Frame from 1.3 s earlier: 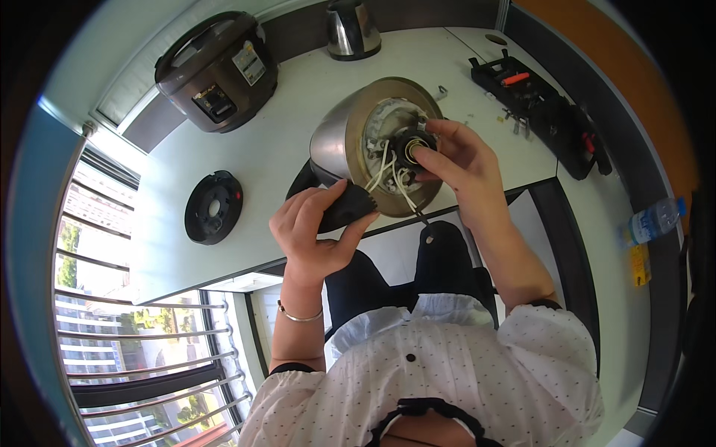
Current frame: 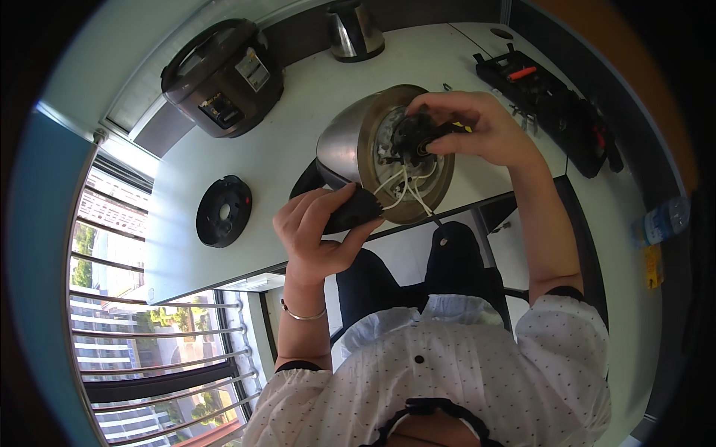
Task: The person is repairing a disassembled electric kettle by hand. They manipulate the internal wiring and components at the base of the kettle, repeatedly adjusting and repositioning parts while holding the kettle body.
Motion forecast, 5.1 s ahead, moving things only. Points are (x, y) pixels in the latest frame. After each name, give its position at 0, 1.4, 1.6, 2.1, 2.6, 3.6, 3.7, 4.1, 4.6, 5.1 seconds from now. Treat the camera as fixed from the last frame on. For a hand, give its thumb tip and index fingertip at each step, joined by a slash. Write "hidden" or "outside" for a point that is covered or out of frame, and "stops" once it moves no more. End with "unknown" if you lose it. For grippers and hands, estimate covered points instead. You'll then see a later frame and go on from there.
right hand: (433, 154)/(408, 111) (415, 145)/(420, 142) (413, 147)/(416, 130) (414, 136)/(408, 110) (420, 148)/(417, 113) (420, 152)/(409, 111) (427, 149)/(407, 107) (420, 141)/(416, 137) (430, 146)/(410, 111) (422, 147)/(414, 141)

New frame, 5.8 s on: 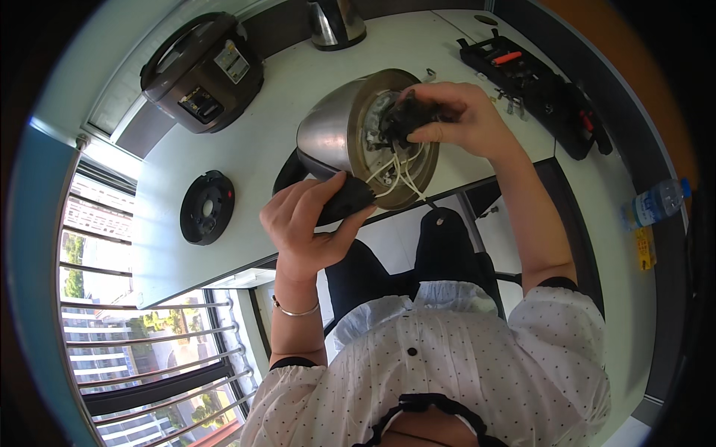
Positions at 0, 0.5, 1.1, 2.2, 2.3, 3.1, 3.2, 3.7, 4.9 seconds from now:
black round kettle connector with wires: (406, 118) (406, 125) (394, 114) (408, 116) (403, 116) (395, 129) (394, 127) (404, 119) (414, 140)
left hand: (368, 204)/(341, 180) (363, 198)/(336, 175) (358, 199)/(330, 177) (366, 204)/(340, 180) (366, 203)/(339, 179) (355, 195)/(325, 175) (354, 194)/(324, 175) (364, 203)/(338, 180) (364, 204)/(337, 182)
right hand: (414, 136)/(401, 95) (406, 126)/(399, 121) (395, 126)/(392, 106) (414, 136)/(398, 102) (410, 134)/(399, 104) (393, 134)/(407, 136) (390, 131)/(406, 133) (414, 140)/(394, 101) (414, 139)/(416, 148)

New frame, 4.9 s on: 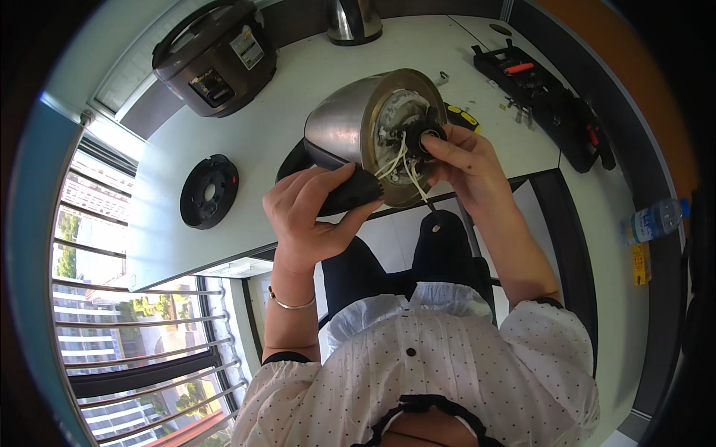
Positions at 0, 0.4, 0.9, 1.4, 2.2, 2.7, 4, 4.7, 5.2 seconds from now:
black round kettle connector with wires: (426, 139) (428, 133) (429, 138) (426, 135) (427, 138) (432, 130) (414, 131) (405, 116) (409, 124)
left hand: (373, 197)/(349, 172) (377, 196)/(355, 172) (379, 197)/(355, 170) (371, 198)/(346, 172) (373, 199)/(349, 175) (378, 206)/(356, 180) (361, 195)/(333, 171) stops
right hand: (427, 138)/(427, 146) (433, 130)/(426, 138) (438, 131)/(426, 139) (423, 140)/(425, 138) (427, 146)/(423, 129) (436, 151)/(422, 111) (414, 129)/(410, 125) (413, 134)/(403, 104) (407, 137)/(405, 113)

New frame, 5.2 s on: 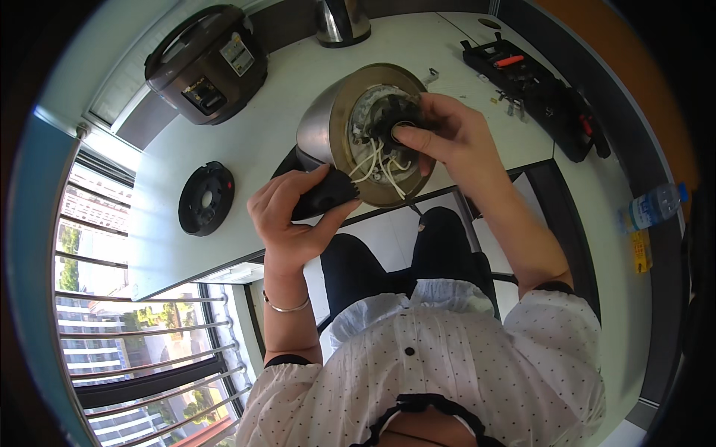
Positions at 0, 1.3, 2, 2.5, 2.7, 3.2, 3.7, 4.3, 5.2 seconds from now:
black round kettle connector with wires: (399, 121) (408, 116) (414, 129) (413, 121) (418, 130) (421, 149) (409, 139) (386, 128) (421, 142)
left hand: (353, 199)/(325, 174) (367, 199)/(343, 174) (364, 195)/(339, 169) (369, 197)/(345, 175) (369, 197)/(345, 175) (366, 202)/(344, 175) (358, 195)/(333, 170) (333, 190)/(302, 165) (373, 208)/(352, 184)
right hand: (398, 134)/(396, 111) (418, 132)/(404, 99) (417, 126)/(410, 123) (421, 136)/(413, 102) (420, 140)/(420, 118) (423, 147)/(417, 144) (418, 135)/(411, 131) (389, 136)/(394, 115) (404, 139)/(411, 130)

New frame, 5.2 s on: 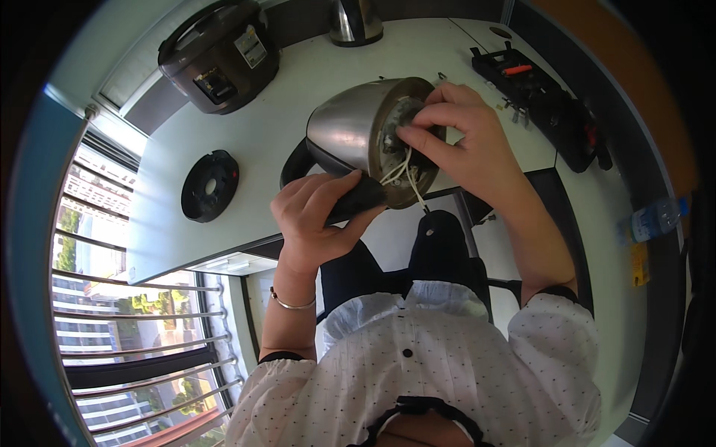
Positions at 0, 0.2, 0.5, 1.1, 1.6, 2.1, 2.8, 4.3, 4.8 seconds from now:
black round kettle connector with wires: (423, 141) (429, 145) (432, 143) (435, 137) (439, 141) (438, 141) (435, 142) (406, 137) (410, 158)
left hand: (373, 203)/(354, 178) (380, 204)/(363, 180) (388, 202)/(371, 180) (398, 201)/(383, 179) (403, 202)/(390, 181) (400, 203)/(385, 179) (388, 205)/(371, 182) (359, 212)/(338, 189) (352, 211)/(333, 184)
right hand: (407, 137)/(414, 129) (417, 144)/(418, 135) (423, 143)/(420, 129) (428, 139)/(426, 130) (435, 140)/(434, 131) (427, 142)/(431, 134) (418, 141)/(422, 128) (418, 158)/(401, 115) (409, 166)/(407, 149)

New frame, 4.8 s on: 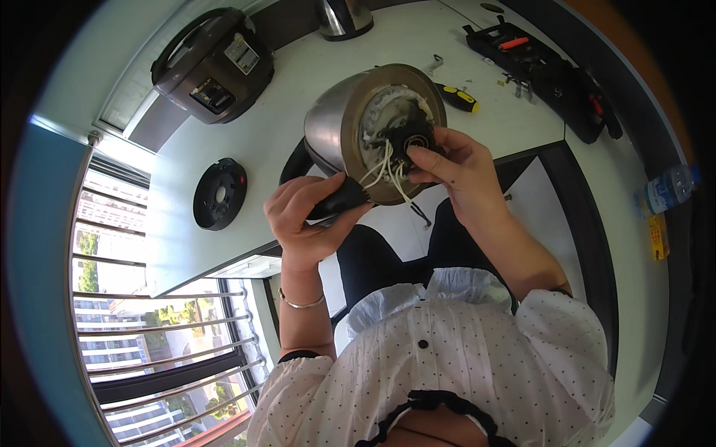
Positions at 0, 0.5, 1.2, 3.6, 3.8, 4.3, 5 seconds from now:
black round kettle connector with wires: (412, 144) (407, 121) (410, 121) (417, 128) (409, 123) (414, 123) (402, 123)
left hand: (360, 204)/(336, 179) (359, 207)/(336, 181) (364, 203)/(341, 182) (364, 196)/(339, 175) (364, 196)/(339, 175) (364, 196)/(339, 173) (353, 191)/(327, 170)
right hand: (411, 153)/(408, 135) (421, 142)/(406, 99) (421, 141)/(408, 98) (420, 127)/(412, 131) (417, 132)/(409, 111) (420, 123)/(411, 126) (407, 125)/(399, 123)

